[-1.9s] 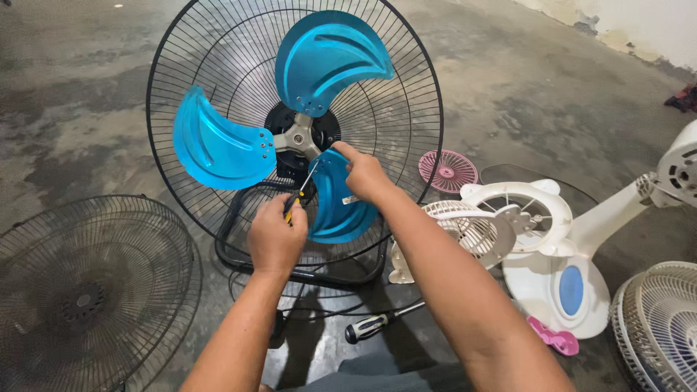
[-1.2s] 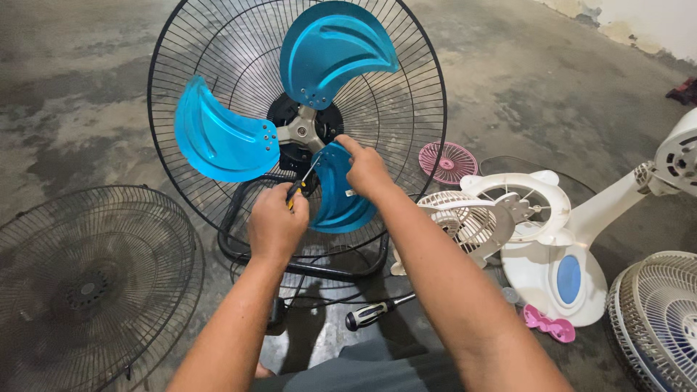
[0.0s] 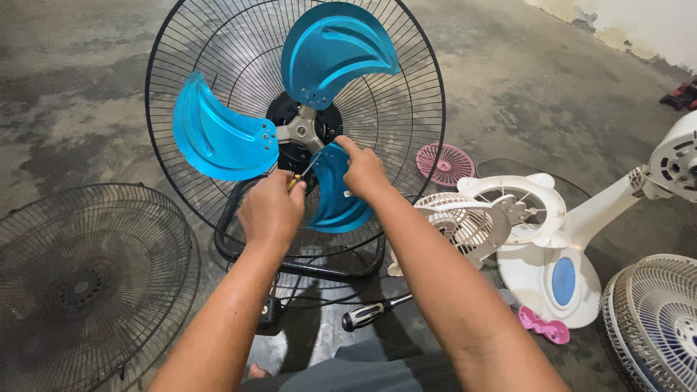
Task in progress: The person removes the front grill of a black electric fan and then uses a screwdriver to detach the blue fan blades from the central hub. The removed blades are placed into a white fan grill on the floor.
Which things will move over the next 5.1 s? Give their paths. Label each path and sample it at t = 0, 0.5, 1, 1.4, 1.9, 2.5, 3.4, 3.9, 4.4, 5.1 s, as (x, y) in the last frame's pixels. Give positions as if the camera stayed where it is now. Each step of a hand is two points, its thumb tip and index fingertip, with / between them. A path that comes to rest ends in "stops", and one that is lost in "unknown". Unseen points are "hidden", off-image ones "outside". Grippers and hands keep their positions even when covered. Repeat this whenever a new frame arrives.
small yellow and black screwdriver: (298, 177) (295, 174) (294, 174) (295, 172) (296, 172) (304, 176) (299, 175) (302, 178) (276, 172) (287, 177)
left hand: (299, 188)/(288, 181) (296, 179)/(281, 172) (292, 182)/(274, 167) (293, 185)/(282, 160) (293, 182)/(278, 166) (302, 182)/(287, 179) (297, 185)/(278, 194) (300, 188)/(280, 194) (259, 179)/(258, 198) (272, 186)/(268, 200)
right hand: (353, 172)/(338, 139) (354, 174)/(339, 139) (354, 174)/(338, 138) (354, 171)/(339, 139) (352, 167)/(340, 135) (344, 170)/(340, 134) (334, 163)/(328, 152) (331, 161)/(328, 152) stops

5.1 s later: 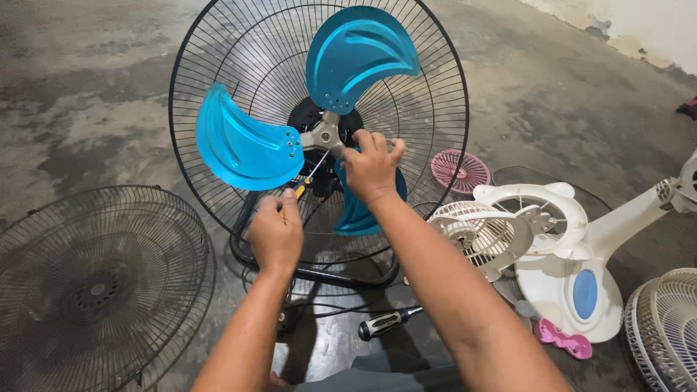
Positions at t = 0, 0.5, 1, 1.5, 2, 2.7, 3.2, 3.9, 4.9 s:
small yellow and black screwdriver: (306, 183) (305, 182) (307, 188) (308, 191) (307, 192) (311, 192) (362, 184) (486, 230) (528, 282)
left hand: (291, 192)/(286, 206) (292, 192)/(287, 206) (294, 196)/(288, 209) (295, 198)/(288, 211) (294, 200)/(287, 212) (299, 201)/(292, 213) (355, 201)/(349, 208) (476, 230)/(469, 238) (524, 285)/(515, 281)
right hand: (346, 165)/(344, 158) (345, 167)/(341, 158) (347, 160)/(346, 158) (347, 160)/(345, 161) (346, 162)/(345, 164) (356, 158)/(351, 156) (412, 175)/(417, 170) (531, 225)/(538, 221) (551, 308)/(553, 304)

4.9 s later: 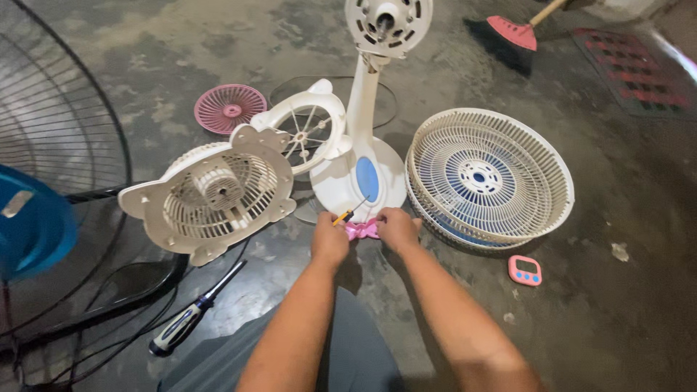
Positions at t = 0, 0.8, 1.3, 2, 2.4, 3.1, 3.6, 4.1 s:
small yellow and black screwdriver: (345, 216) (341, 213) (319, 205) (131, 227) outside outside outside outside
left hand: (342, 221)/(336, 219) (334, 220)/(329, 217) (314, 216)/(307, 209) (126, 252)/(123, 236) outside outside outside outside
right hand: (377, 226)/(379, 221) (373, 222)/(376, 214) (337, 207)/(341, 196) (211, 190)/(210, 179) (106, 215)/(102, 191) (75, 207)/outside stops

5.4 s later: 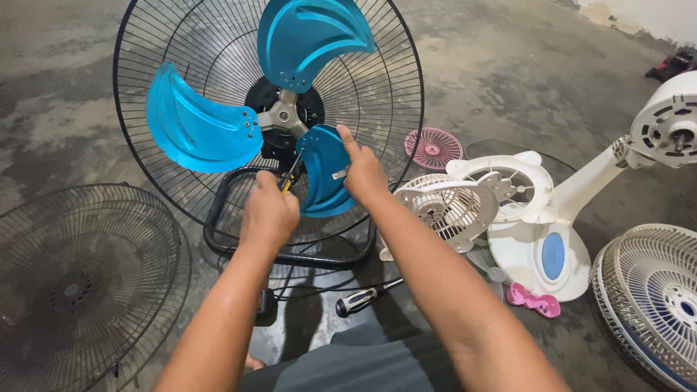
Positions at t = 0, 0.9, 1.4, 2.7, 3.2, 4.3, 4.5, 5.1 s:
left hand: (288, 191)/(270, 182) (291, 184)/(284, 190) (284, 173)/(275, 186) (287, 177)/(280, 181) (275, 178)/(285, 187) (275, 169)/(273, 183) (272, 170)/(279, 180) (274, 186)/(273, 185)
right hand: (352, 171)/(344, 125) (327, 157)/(333, 135) stops

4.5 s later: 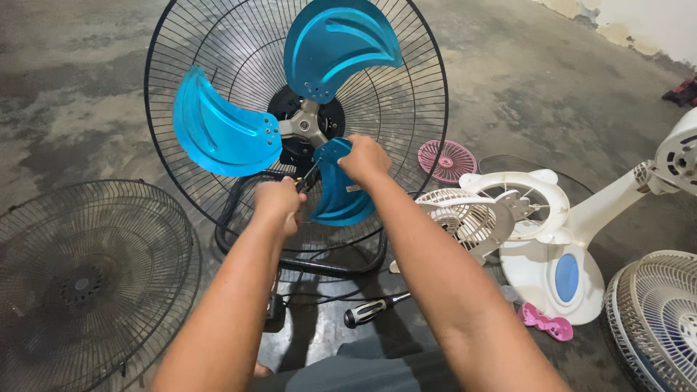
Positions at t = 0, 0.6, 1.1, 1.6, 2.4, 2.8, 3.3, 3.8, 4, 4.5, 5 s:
small yellow and black screwdriver: (302, 182) (303, 179) (315, 172) (309, 180) (307, 184) (306, 178) (310, 177) (307, 176) (307, 181) (305, 178) (311, 176)
left hand: (290, 174)/(296, 184) (293, 191)/(292, 190) (313, 184)/(309, 186) (309, 182)/(299, 186) (306, 194)/(292, 179) (309, 186)/(295, 182) (309, 183)/(299, 193) (303, 174)/(290, 181) (310, 189)/(287, 171) (305, 183)/(288, 176) (305, 176)/(290, 179)

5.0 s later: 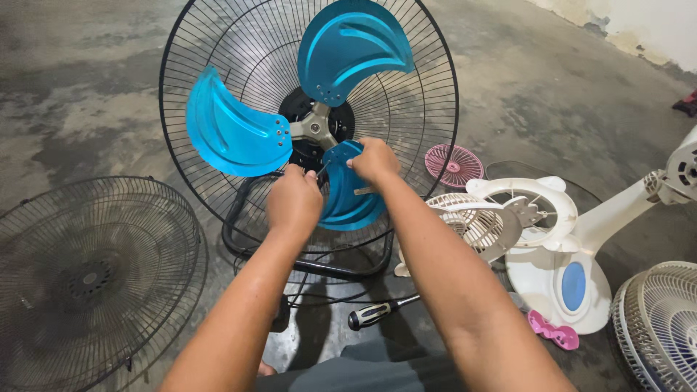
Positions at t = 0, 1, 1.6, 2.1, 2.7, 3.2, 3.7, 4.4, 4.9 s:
left hand: (313, 176)/(298, 178) (313, 183)/(290, 170) (307, 192)/(292, 169) (311, 186)/(294, 167) (315, 183)/(298, 179) (312, 192)/(301, 168) (310, 195)/(301, 177) (306, 189)/(293, 177) (316, 188)/(303, 181)

